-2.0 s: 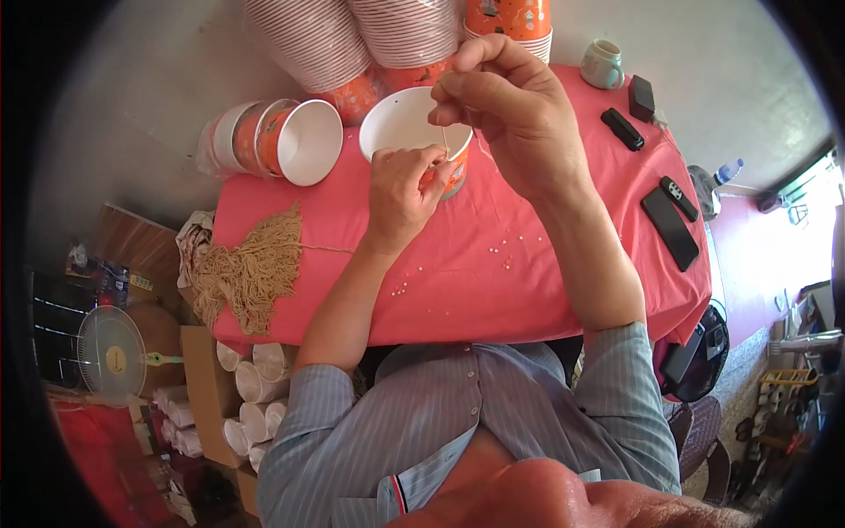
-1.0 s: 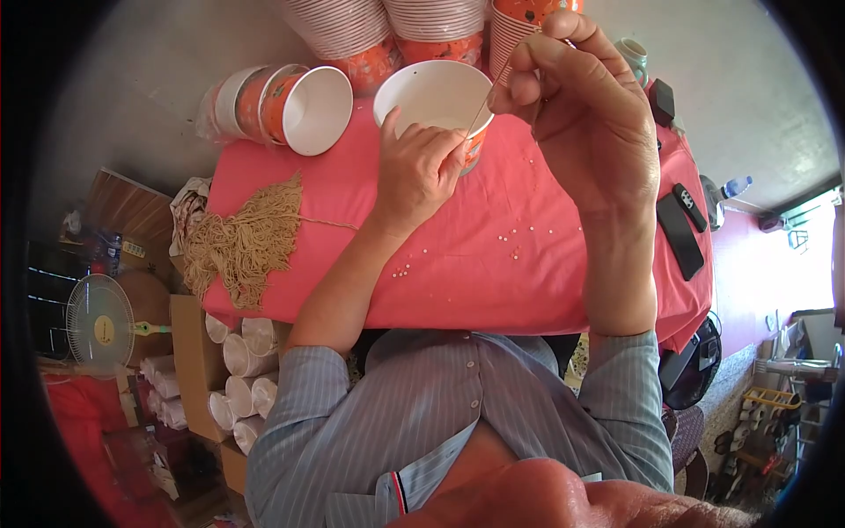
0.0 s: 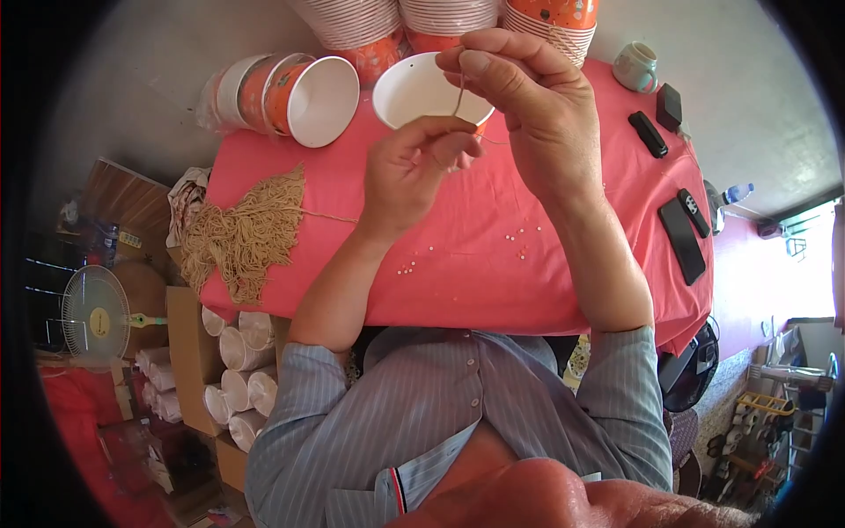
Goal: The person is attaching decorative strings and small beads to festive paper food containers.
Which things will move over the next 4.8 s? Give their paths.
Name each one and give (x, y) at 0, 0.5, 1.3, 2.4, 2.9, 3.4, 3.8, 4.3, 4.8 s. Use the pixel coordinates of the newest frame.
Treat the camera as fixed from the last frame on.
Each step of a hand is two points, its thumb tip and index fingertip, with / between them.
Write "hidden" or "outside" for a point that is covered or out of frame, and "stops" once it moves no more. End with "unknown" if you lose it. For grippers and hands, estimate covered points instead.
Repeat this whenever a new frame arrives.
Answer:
orange paper bucket with white interior: (430, 102) (430, 102) (430, 102) (473, 143) (486, 110) (487, 112) (489, 115) (491, 119) (496, 112)
single tan twine string: (459, 100) (461, 126) (463, 103) (445, 110) (434, 127) (431, 132) (432, 139) (432, 141) (446, 135)
left hand: (465, 144)/(474, 125) (419, 113)/(419, 102) (363, 113)/(375, 90) (428, 176)/(425, 123) (418, 158)/(419, 105) (418, 160)/(422, 106) unknown
right hand: (477, 58)/(463, 41) (480, 89)/(477, 58) (455, 85)/(453, 86) (460, 110)/(456, 107) (453, 130)/(446, 128) (451, 132)/(444, 133) (454, 141)/(450, 144) (448, 139)/(442, 139) (455, 127)/(451, 125)

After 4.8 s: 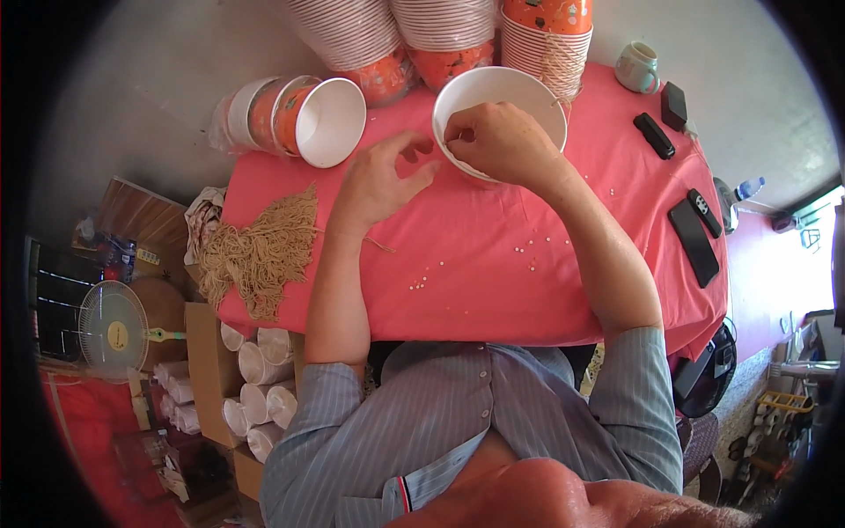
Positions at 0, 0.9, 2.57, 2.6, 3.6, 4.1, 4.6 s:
orange paper bucket with white interior: (498, 125) (491, 129) (477, 161) stops
single tan twine string: (452, 150) (413, 133) (454, 144) (456, 145) (446, 117) (458, 99) (428, 139)
left hand: (435, 166)/(426, 144) (360, 123)/(361, 122) (442, 132)/(442, 140) (443, 134)/(443, 142) (433, 123)/(439, 129) (424, 124)/(427, 128) (430, 128)/(443, 132)
right hand: (459, 143)/(456, 141) (460, 130)/(453, 118) (466, 102)/(450, 91) (467, 102)/(451, 91) (469, 113)/(464, 110) (499, 83)/(499, 79) (441, 141)/(436, 139)

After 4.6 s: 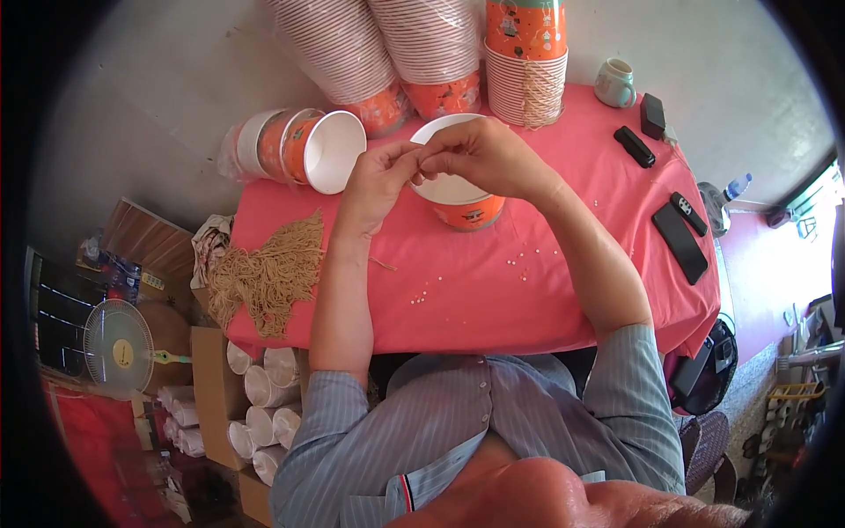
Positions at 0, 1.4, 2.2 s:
single tan twine string: (421, 164) (433, 155) (442, 166)
left hand: (422, 154)/(435, 157) (417, 155)/(426, 166) (436, 170)/(443, 174)
right hand: (432, 165)/(428, 164) (449, 144)/(442, 138) (444, 153)/(438, 155)

